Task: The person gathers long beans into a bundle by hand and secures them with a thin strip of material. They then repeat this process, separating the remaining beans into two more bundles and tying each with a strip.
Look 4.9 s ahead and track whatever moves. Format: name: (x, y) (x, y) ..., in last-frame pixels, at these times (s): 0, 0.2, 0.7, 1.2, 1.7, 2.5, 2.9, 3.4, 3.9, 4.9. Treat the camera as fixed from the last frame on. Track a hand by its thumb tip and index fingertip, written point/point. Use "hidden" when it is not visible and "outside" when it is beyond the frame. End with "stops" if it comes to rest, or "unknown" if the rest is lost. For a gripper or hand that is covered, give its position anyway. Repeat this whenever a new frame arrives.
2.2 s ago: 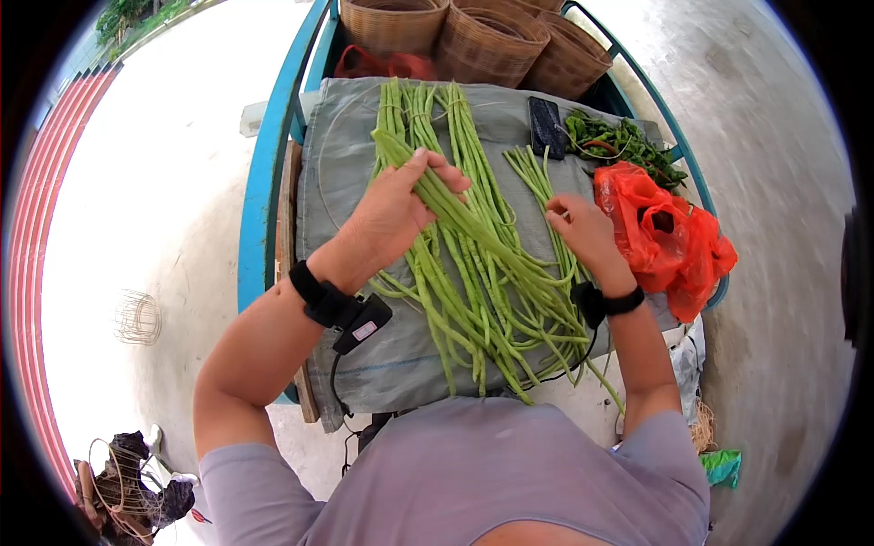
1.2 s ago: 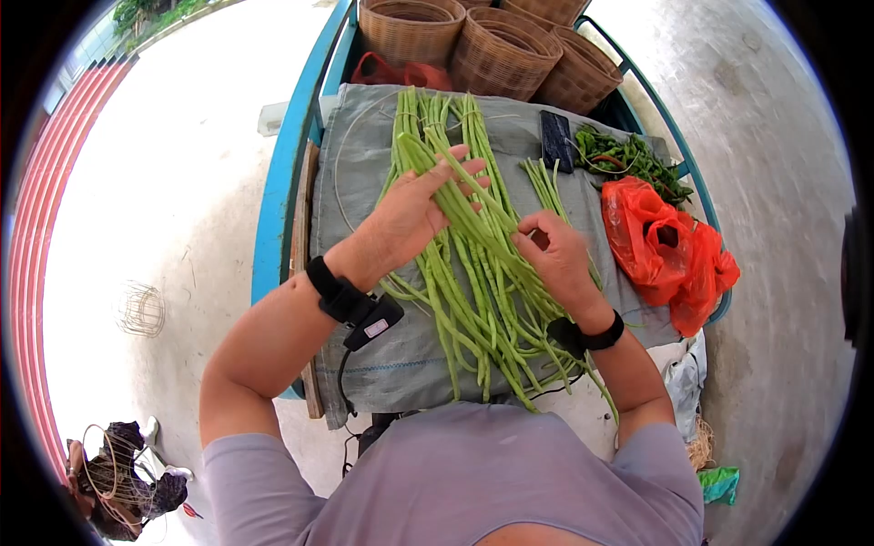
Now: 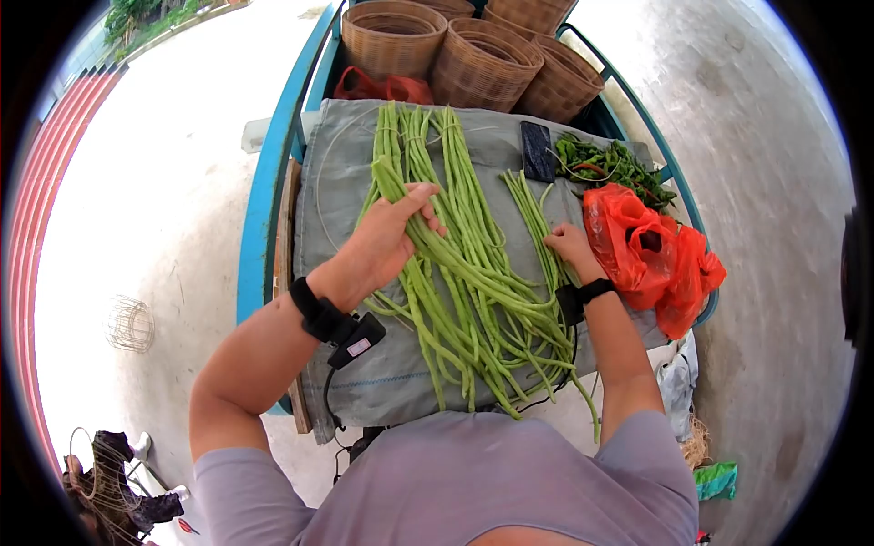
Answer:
few loose long green beans: (537, 232) (537, 232) (537, 232) (537, 232) (537, 232) (537, 232) (534, 229) (546, 204) (482, 232) (485, 243)
left hand: (426, 186)/(435, 192) (424, 189)/(433, 195) (431, 182)/(447, 182) (432, 183)/(448, 190) (440, 181)/(464, 180) (447, 188)/(466, 196) (440, 196)/(446, 195) (436, 193)/(440, 195) (448, 197)/(456, 194) (457, 203)/(474, 196)
right hand: (545, 240)/(552, 237) (551, 235)/(556, 231) (523, 243)/(523, 221) (504, 267)/(503, 242) (498, 262)/(492, 242) (541, 238)/(538, 222) (533, 237)/(546, 229) (551, 220)/(553, 211) (517, 258)/(517, 239) (496, 275)/(494, 258)

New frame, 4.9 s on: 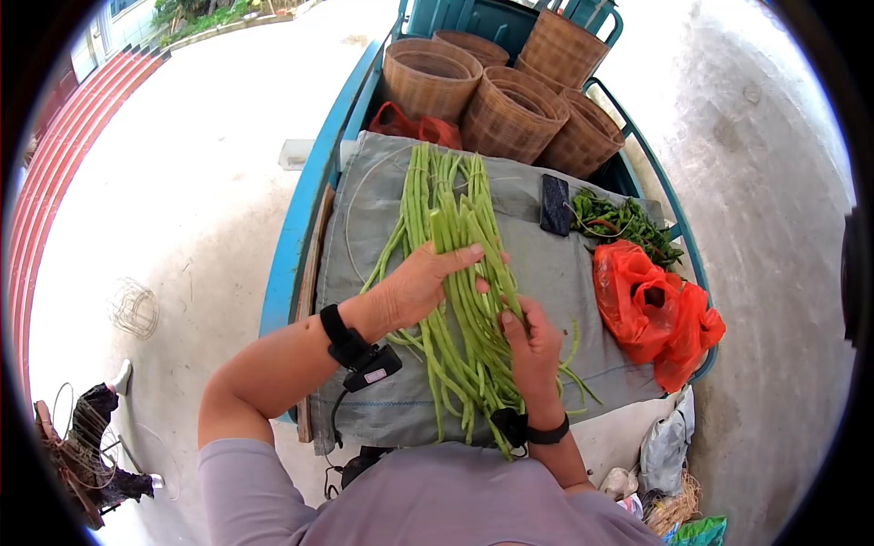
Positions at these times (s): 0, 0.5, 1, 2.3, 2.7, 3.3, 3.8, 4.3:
left hand: (482, 247)/(497, 242) (476, 240)/(491, 240) (481, 249)/(494, 246) (481, 244)/(490, 251) (480, 241)/(495, 246) (477, 242)/(482, 250) (461, 231)/(486, 237) (475, 232)/(480, 247)
right hand: (508, 316)/(508, 300) (508, 319)/(509, 303) (507, 309)/(508, 298) (496, 310)/(502, 296) (490, 304)/(493, 293) (550, 285)/(550, 268) (498, 287)/(500, 273) (523, 326)/(528, 312)

